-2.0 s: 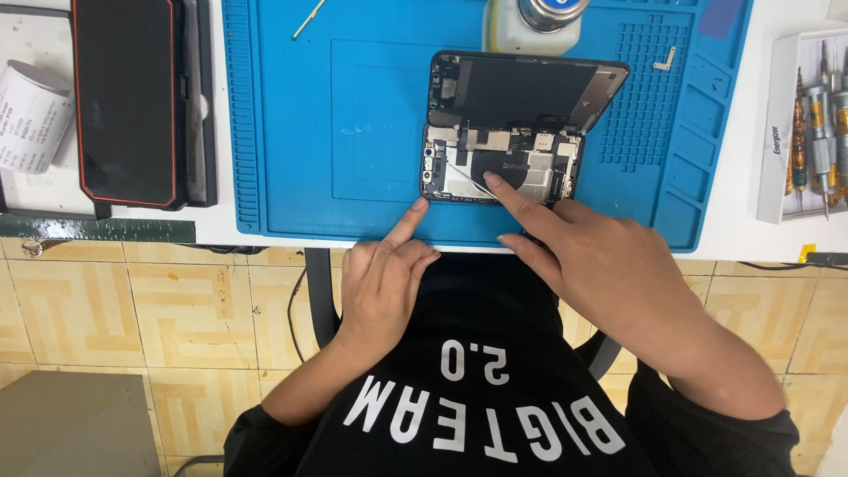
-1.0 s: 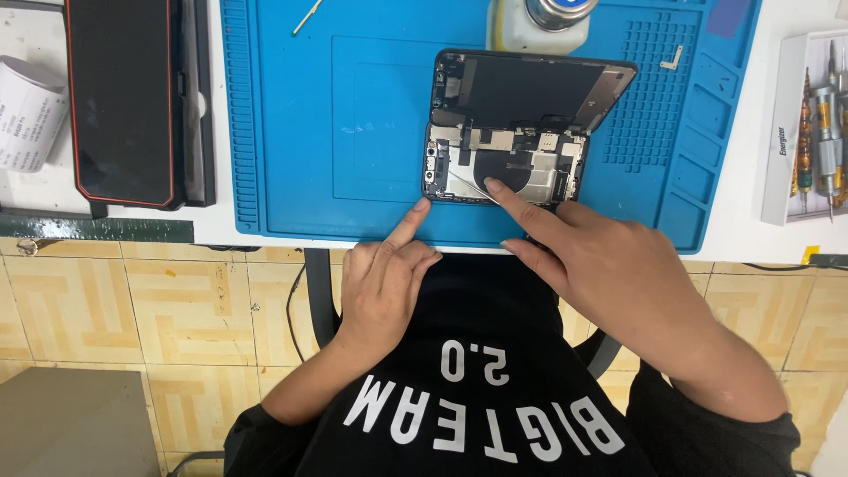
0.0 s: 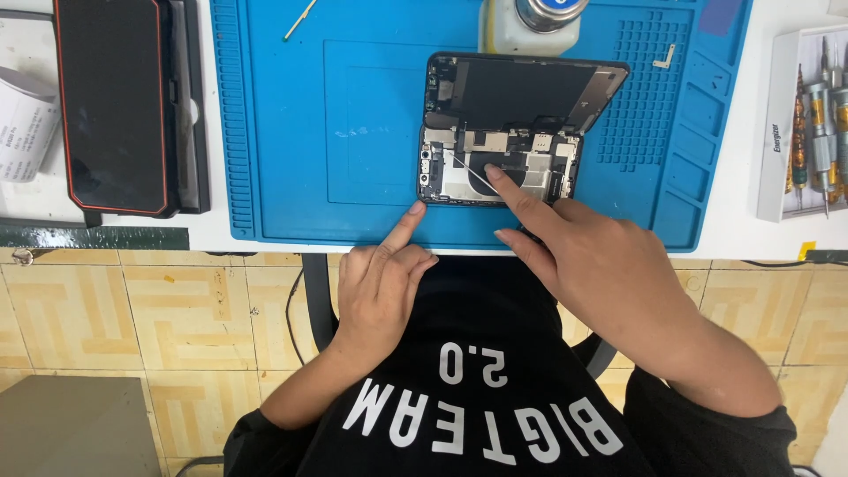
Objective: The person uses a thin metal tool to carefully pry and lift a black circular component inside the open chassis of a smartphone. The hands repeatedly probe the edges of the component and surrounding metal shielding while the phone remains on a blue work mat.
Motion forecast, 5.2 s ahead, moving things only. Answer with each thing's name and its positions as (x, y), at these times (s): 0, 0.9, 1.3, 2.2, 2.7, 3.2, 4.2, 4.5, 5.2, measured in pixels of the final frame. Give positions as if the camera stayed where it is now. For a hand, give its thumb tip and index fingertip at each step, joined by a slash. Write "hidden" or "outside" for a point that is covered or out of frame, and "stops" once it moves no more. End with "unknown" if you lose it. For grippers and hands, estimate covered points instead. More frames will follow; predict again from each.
thin metal pry tool with black handle: (486, 184) (485, 187) (483, 187) (482, 189) (482, 192) (552, 269) (544, 410) (565, 305) (463, 181)
left hand: (434, 256)/(421, 260) (434, 256)/(421, 260) (435, 256)/(421, 259) (434, 256)/(422, 260) (434, 259)/(422, 262) (133, 299)/(110, 320) (446, 419)/(438, 396) (412, 341)/(404, 331) (463, 260)/(443, 274)
right hand: (504, 245)/(493, 173) (505, 245)/(491, 173) (505, 246)/(490, 175) (504, 249)/(489, 178) (505, 250)/(490, 179) (553, 304)/(534, 244) (552, 429)/(511, 388) (564, 348)/(546, 283) (487, 250)/(473, 183)

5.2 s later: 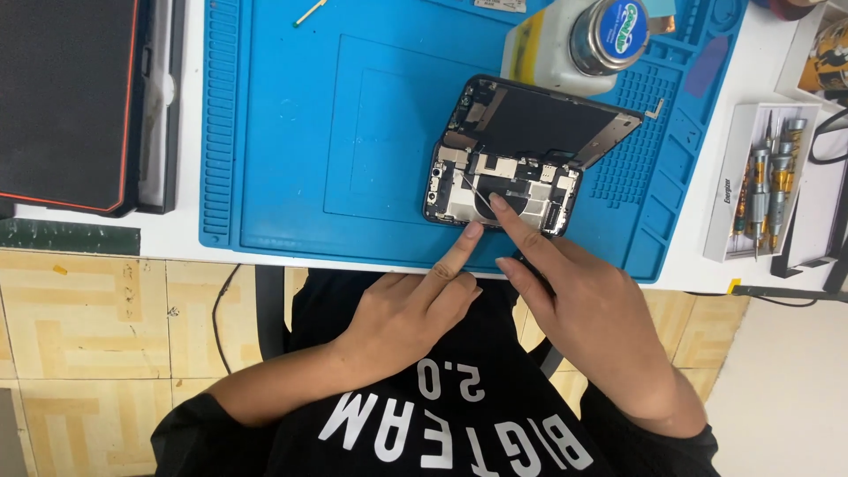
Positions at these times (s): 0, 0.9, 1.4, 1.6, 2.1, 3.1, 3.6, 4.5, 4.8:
thin metal pry tool with black handle: (485, 201) (480, 210) (481, 208) (481, 209) (480, 210) (502, 206) stops
left hand: (472, 279)/(452, 293) (465, 275)/(445, 294) (465, 276)/(447, 292) (465, 277)/(449, 292) (465, 277)/(446, 293) (478, 280)/(462, 289) (484, 278)/(468, 284) stops
right hand: (504, 272)/(495, 204) (499, 276)/(490, 207) (497, 276)/(490, 204) (498, 277)/(489, 207) (498, 276)/(489, 206) (516, 273)/(514, 202) stops

